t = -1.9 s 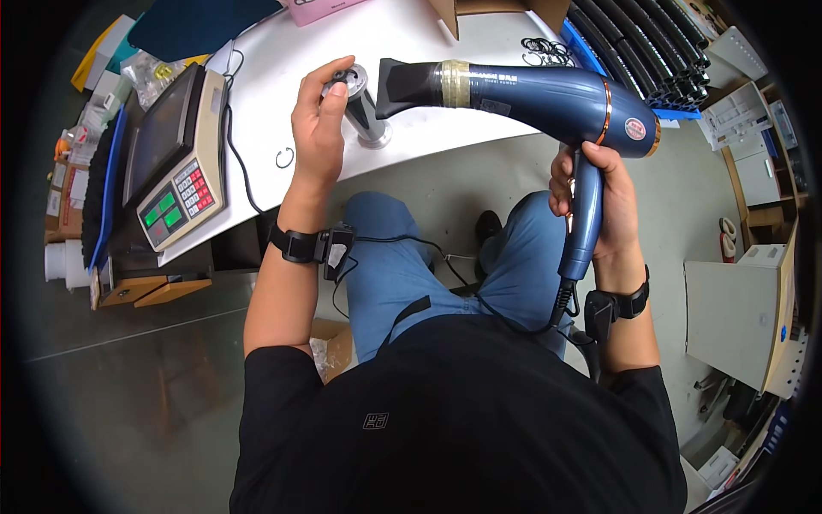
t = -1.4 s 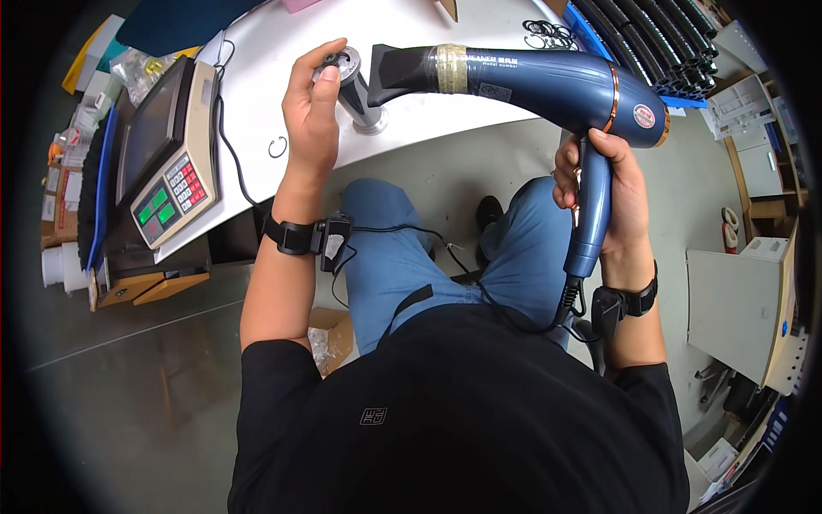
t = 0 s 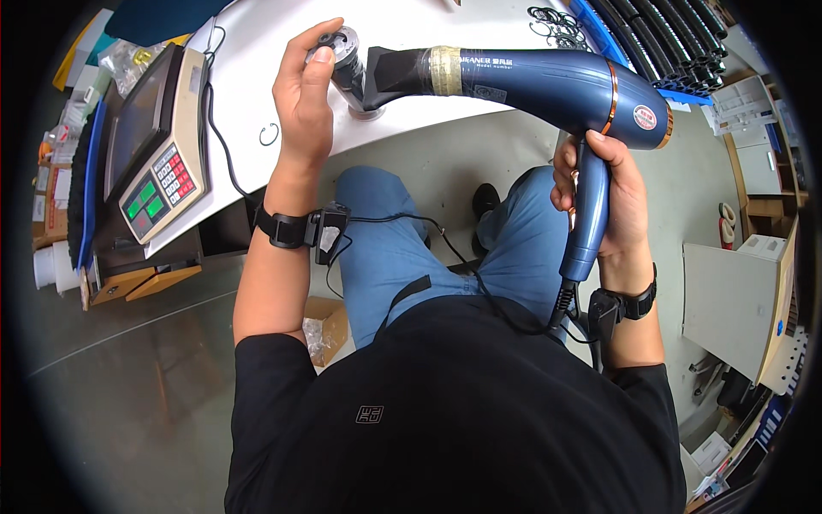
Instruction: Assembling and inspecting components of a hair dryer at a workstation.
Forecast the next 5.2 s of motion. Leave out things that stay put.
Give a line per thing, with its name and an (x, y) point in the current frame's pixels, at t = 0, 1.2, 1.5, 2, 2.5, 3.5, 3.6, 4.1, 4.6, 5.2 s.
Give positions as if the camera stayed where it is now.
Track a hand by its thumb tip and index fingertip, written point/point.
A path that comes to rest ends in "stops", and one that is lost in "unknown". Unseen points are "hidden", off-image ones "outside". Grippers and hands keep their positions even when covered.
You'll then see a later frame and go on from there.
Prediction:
blue hair dryer: (565, 90) (544, 111) (544, 116) (538, 119) (534, 114) (552, 105) (550, 117) (530, 162) (510, 183) (527, 175)
right hand: (596, 128)/(571, 160) (570, 144)/(554, 170) (566, 149)/(553, 177) (560, 150)/(548, 175) (561, 143)/(550, 171) (562, 153)/(542, 161) (546, 165)/(533, 163) (502, 199)/(504, 165) (509, 202)/(505, 165) (525, 188)/(515, 157)

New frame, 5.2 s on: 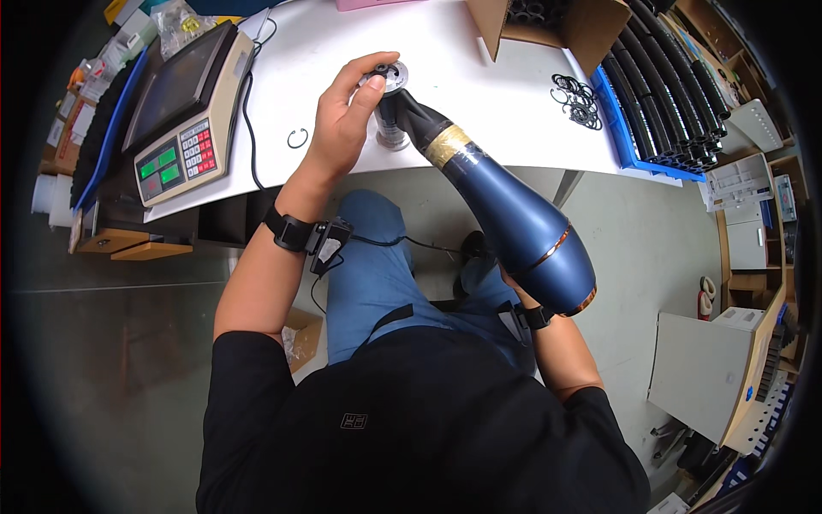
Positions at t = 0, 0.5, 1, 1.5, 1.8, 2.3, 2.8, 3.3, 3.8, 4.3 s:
blue hair dryer: (520, 227) (509, 231) (500, 237) (515, 233) (501, 235) (513, 234) (498, 240) (510, 226) stops
left hand: (376, 79)/(395, 57) (379, 80)/(393, 59) (382, 82)/(396, 61) (381, 81)/(395, 61) (381, 81)/(395, 61) (381, 81)/(395, 60) (382, 82)/(397, 60) (383, 79)/(396, 58) (390, 70)/(385, 64) (404, 69)/(384, 64)
right hand: (516, 239)/(512, 209) (529, 229)/(509, 206) (528, 233)/(509, 215) (521, 232)/(504, 212) (504, 246)/(491, 226) (515, 223)/(503, 221) (506, 245)/(497, 229) (503, 243)/(501, 215) (492, 250)/(501, 216) (486, 248)/(498, 216)

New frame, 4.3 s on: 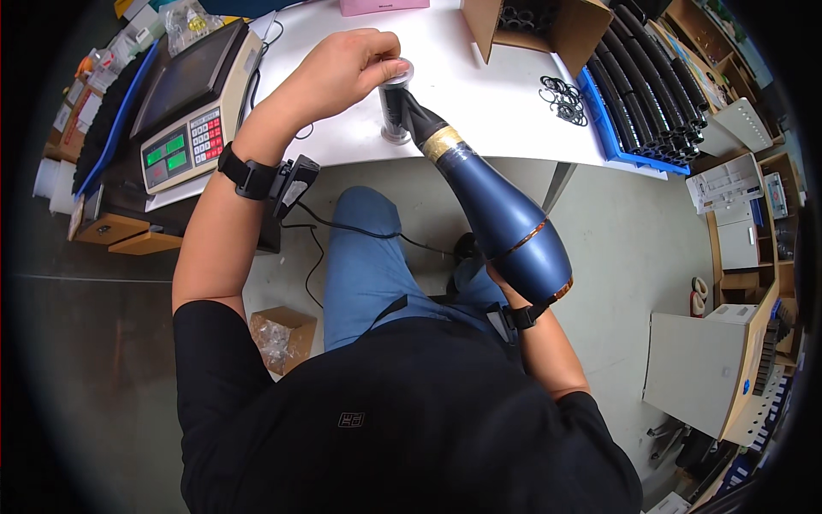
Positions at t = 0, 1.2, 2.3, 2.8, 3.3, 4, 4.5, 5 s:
blue hair dryer: (502, 218) hidden hidden (514, 237) (498, 235) (545, 207) (551, 182) (553, 186)
silver metal ring cap: (397, 73) (403, 75) (402, 70) (408, 74) (412, 75) (405, 67) (355, 99) (354, 105)
left hand: (406, 66)/(388, 62) (419, 63)/(387, 64) (411, 65)/(387, 63) (418, 66)/(394, 65) (425, 66)/(397, 62) (428, 71)/(390, 59) (365, 107)/(351, 85) (419, 113)/(397, 84)

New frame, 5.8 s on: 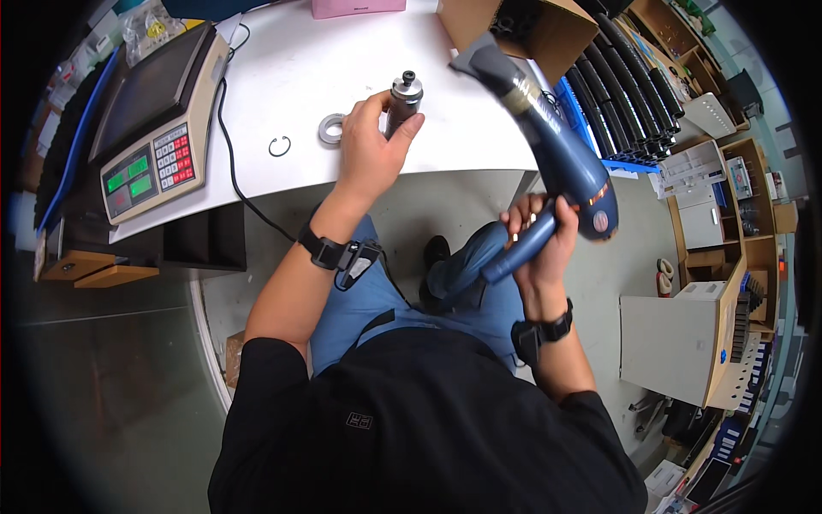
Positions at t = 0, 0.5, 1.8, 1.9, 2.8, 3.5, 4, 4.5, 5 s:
blue hair dryer: (565, 161) (464, 73) (556, 9) (555, 10) (545, 3) (532, 8) (571, 28) (588, 47) (672, 114)
metal cylinder with black knob: (407, 89) (412, 89) (303, 80) stops
left hand: (422, 119)/(396, 94) (414, 75)/(411, 65) (285, 54)/(273, 32) (291, 60)/(278, 35) (416, 120)/(384, 88) (407, 122)/(377, 98) (404, 128)/(381, 100) (395, 120)/(377, 90) (400, 132)/(401, 99)
right hand: (561, 196)/(534, 211) (461, 99)/(431, 114) (602, 19)/(596, 39) (604, 19)/(596, 33) (604, 8)/(591, 19) (590, 22)/(561, 1) (619, 64)/(607, 45) (634, 80)/(621, 72) (674, 156)/(653, 169)

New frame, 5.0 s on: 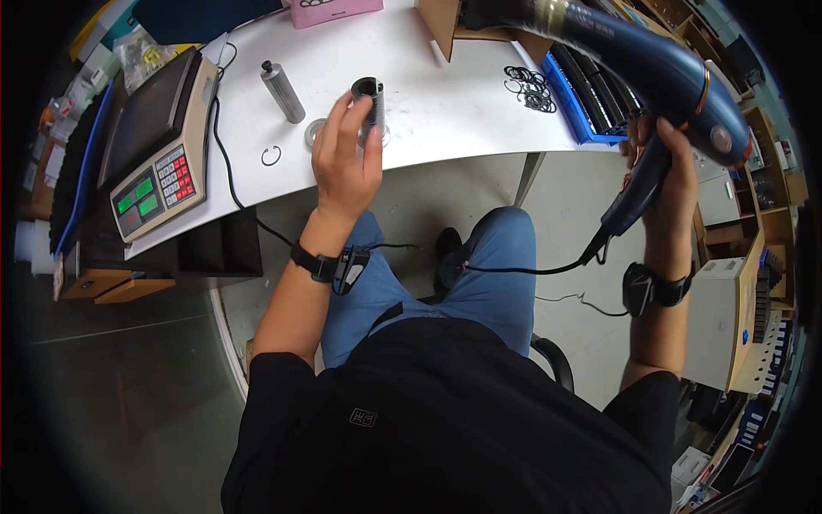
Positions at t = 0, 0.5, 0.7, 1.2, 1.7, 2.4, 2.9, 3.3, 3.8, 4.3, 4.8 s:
blue hair dryer: (655, 75) (612, 141) (585, 130) (470, 72) (451, 69) (597, 141) (593, 199) (556, 175) (581, 165) (585, 159) (585, 135)
black slotted plastic tube: (370, 105) (381, 134) (387, 121) (406, 117) (403, 111) (402, 115) (402, 115) (401, 114) (403, 114) (406, 120) (401, 121)
round flanged metal base: (383, 137) (390, 167) (411, 149) (404, 93) (361, 55) (370, 141) stops
left hand: (380, 129)/(375, 98) (401, 175)/(406, 141) (405, 141)/(400, 116) (407, 74)/(405, 90) (383, 68)/(363, 60) (401, 135)/(384, 86) (413, 124)/(408, 92) (388, 131)/(404, 91) (406, 130)/(396, 91) (416, 135)/(397, 108) (416, 135)/(394, 115)
right hand: (663, 119)/(643, 137) (605, 184)/(581, 190) (567, 164)/(540, 177) (461, 94)/(434, 110) (449, 90)/(423, 114) (600, 177)/(572, 192) (599, 231)/(575, 248) (566, 209)/(546, 235) (593, 203)/(570, 227) (594, 207)/(573, 228) (603, 185)/(588, 207)

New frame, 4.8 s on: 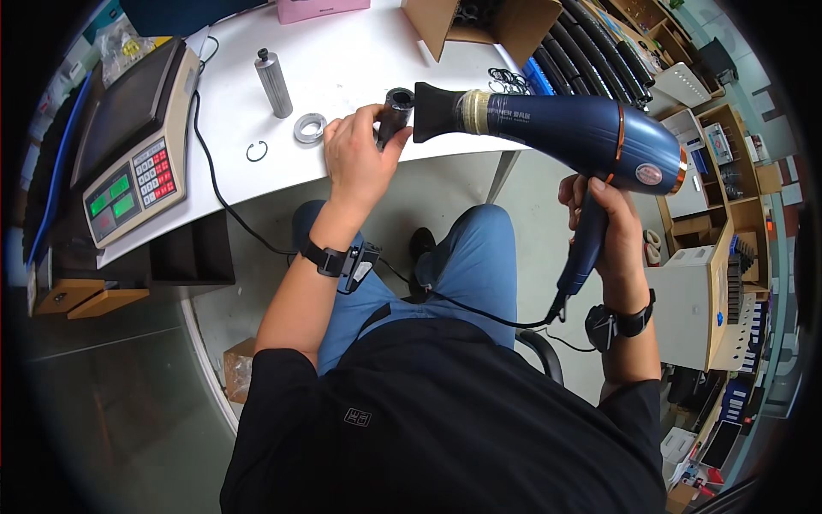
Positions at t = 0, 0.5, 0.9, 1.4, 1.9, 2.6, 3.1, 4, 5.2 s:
blue hair dryer: (578, 134) (579, 103) (583, 82) (580, 65) (581, 64) (623, 91) (550, 94) (329, 43) (374, 33)
black slotted plastic tube: (394, 117) (394, 118) (395, 116) (395, 116) (395, 116) (392, 115) (380, 114) (340, 224) (680, 48)
left hand: (407, 132)/(386, 112) (404, 131)/(385, 106) (389, 134)/(376, 105) (345, 147)/(347, 127) (355, 146)/(362, 129) (401, 122)/(404, 95) (390, 112)/(379, 103) (327, 213)/(345, 195) (410, 224)/(413, 207)
right hand: (595, 179)/(579, 199) (602, 144)/(591, 169) (605, 131)/(593, 151) (602, 107)/(600, 137) (603, 104)/(596, 131) (624, 132)/(611, 145) (523, 130)/(516, 119) (341, 70)/(360, 53) (672, 53)/(677, 53)

